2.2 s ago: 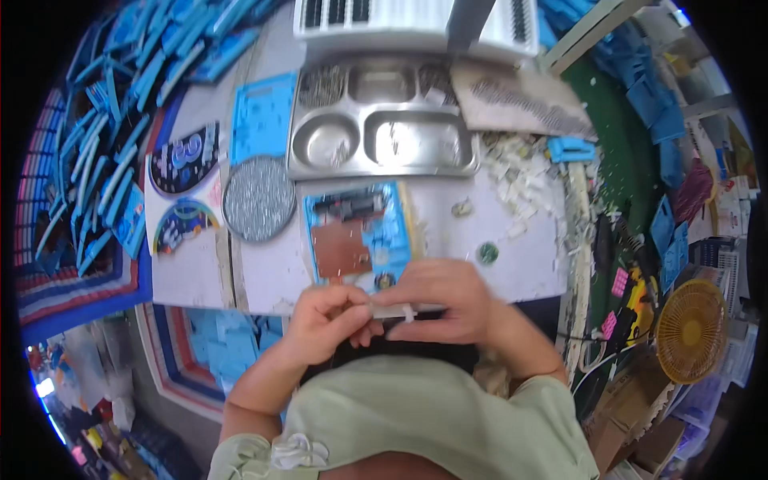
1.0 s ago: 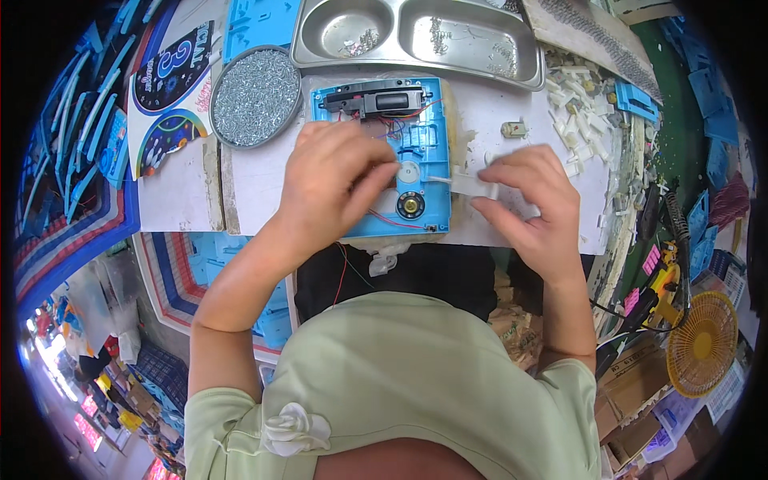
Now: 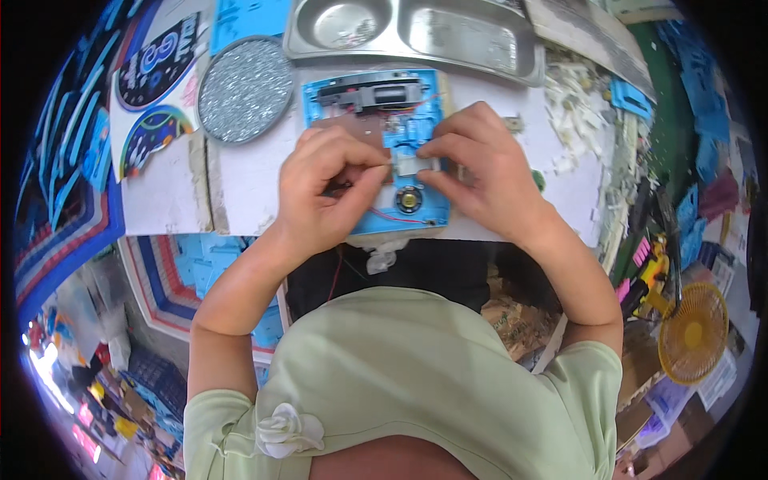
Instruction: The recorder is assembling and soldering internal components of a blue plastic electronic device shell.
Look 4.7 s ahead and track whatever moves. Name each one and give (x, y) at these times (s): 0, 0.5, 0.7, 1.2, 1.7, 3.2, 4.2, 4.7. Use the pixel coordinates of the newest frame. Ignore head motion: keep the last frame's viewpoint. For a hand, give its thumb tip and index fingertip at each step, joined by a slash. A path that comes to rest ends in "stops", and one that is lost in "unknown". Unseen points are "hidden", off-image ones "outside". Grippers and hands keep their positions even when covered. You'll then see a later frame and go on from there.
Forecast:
small metal motor: hidden hidden (605, 116) (558, 148) (575, 147) (528, 179) (452, 214) (435, 225)
left hand: (376, 172)/(375, 168) (359, 171)/(357, 170) (371, 176)/(369, 172) (542, 161)/(525, 145) (532, 15)/(518, 5) (415, 227)/(425, 214) (415, 220)/(423, 205) (407, 222)/(407, 211)
right hand: (432, 178)/(428, 157) (609, 125)/(609, 108) (607, 125)/(608, 110) (550, 169)/(565, 149) (575, 166)/(576, 131) (539, 189)/(531, 164) (446, 228)/(452, 164) (438, 236)/(438, 219)

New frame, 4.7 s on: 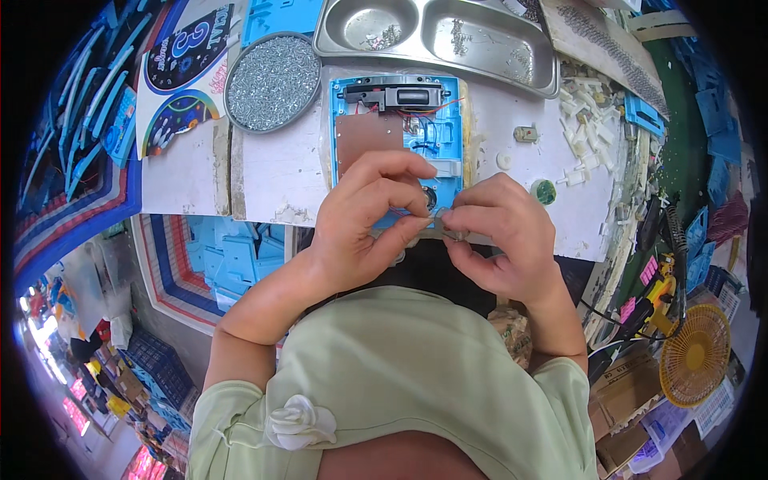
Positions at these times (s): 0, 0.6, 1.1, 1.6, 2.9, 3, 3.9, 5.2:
small metal motor: (446, 223) (473, 215) (506, 145) (446, 133) hidden hidden (445, 133) (445, 133)
thin blue wire: hidden hidden hidden hidden (380, 133) (388, 135) hidden (448, 123)
left hand: (419, 218)/(420, 207) (402, 178)/(405, 150) (403, 138)/(424, 126) (370, 163)/(385, 147) (361, 141)/(355, 132) (355, 139)/(351, 129) (416, 127)/(420, 117) (428, 133)/(433, 120)
right hand: (448, 235)/(449, 216) (476, 223)/(486, 202) (501, 164)/(508, 137) (456, 144)/(454, 121) (414, 130)/(407, 118) (418, 129)/(413, 116) (495, 158)/(505, 150) (516, 204)/(530, 177)

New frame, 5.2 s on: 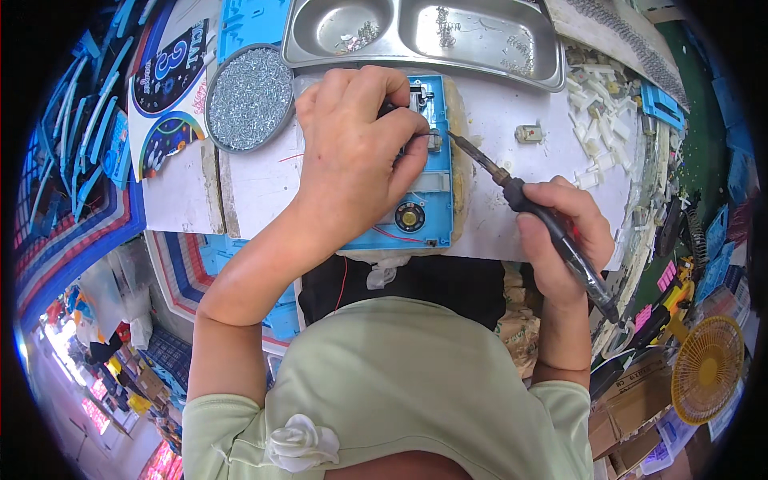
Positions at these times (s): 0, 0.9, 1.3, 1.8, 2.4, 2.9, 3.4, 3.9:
black soldering iron: (538, 212) (530, 211) (535, 214) (543, 221) (532, 217) (522, 215) (529, 228) (546, 227)
right hand: (516, 219)/(530, 189) (502, 214)/(517, 183) (512, 218)/(526, 189) (519, 221)/(537, 192) (505, 218)/(523, 187) (493, 216)/(509, 189) (501, 221)/(512, 203) (521, 223)/(539, 200)

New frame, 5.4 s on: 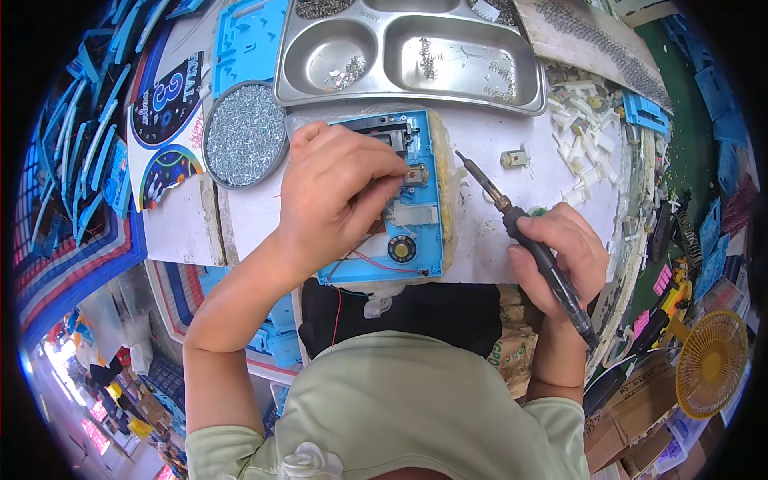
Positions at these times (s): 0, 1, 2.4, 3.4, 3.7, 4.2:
black soldering iron: (534, 242) (507, 263) (531, 259) (418, 134) (413, 139) (496, 227)
thin yellow wire: (404, 182) (414, 168) (375, 167) hidden hidden hidden
thin red wire: (283, 195) (283, 195) hidden (373, 162) (374, 165) (369, 159)
left hand: (389, 179)/(398, 170) (396, 187)/(403, 182) (343, 191)/(339, 165) (368, 175)/(370, 167) (364, 177)/(364, 169) (361, 174)/(353, 170)
right hand: (507, 244)/(525, 218) (484, 263)/(493, 242) (509, 259)/(525, 235) (383, 166)/(384, 90) (386, 169)/(378, 105) (461, 220)/(478, 190)

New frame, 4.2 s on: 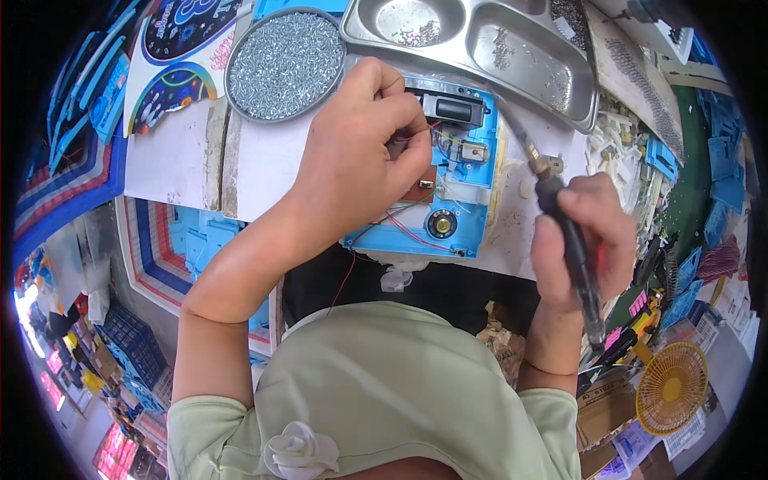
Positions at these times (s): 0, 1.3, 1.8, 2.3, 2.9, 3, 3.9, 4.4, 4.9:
black soldering iron: (565, 224) (523, 226) (519, 215) (522, 210) (533, 232) (534, 232) (524, 220) (529, 228) (543, 240)
right hand: (527, 210)/(563, 189) (498, 213)/(507, 200) (497, 208)/(505, 190) (495, 205)/(506, 184) (504, 221)/(522, 203) (504, 222)/(522, 204) (496, 210)/(511, 191) (500, 218)/(519, 201) (517, 230)/(537, 214)

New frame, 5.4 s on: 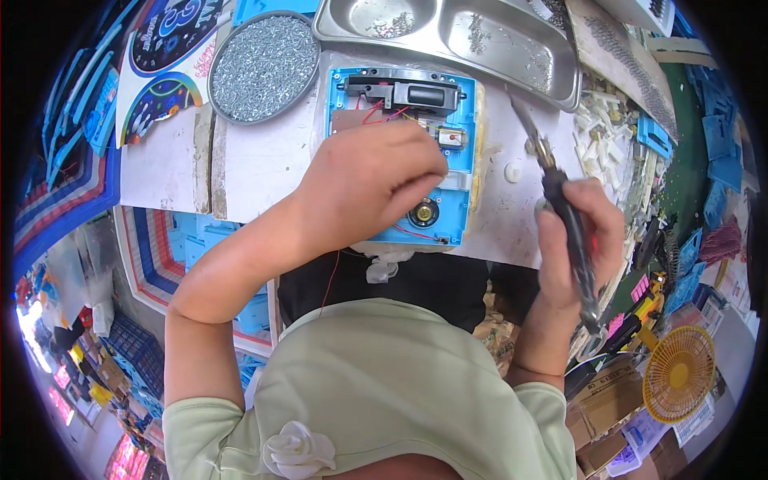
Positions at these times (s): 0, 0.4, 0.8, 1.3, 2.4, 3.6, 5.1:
black soldering iron: (568, 216) (489, 155) (511, 200) (463, 229) (560, 254) (553, 241) (530, 243)
left hand: (428, 181)/(432, 170) (425, 172)/(423, 162) (424, 175)/(426, 166) (404, 193)/(408, 181) (403, 194)/(413, 187) (406, 195)/(414, 188) (404, 207)/(409, 197)
right hand: (521, 212)/(553, 181) (452, 167)/(474, 118) (478, 197)/(509, 159) (431, 228)/(432, 201) (544, 259)/(556, 227) (538, 238)/(534, 212) (512, 244)/(513, 216)

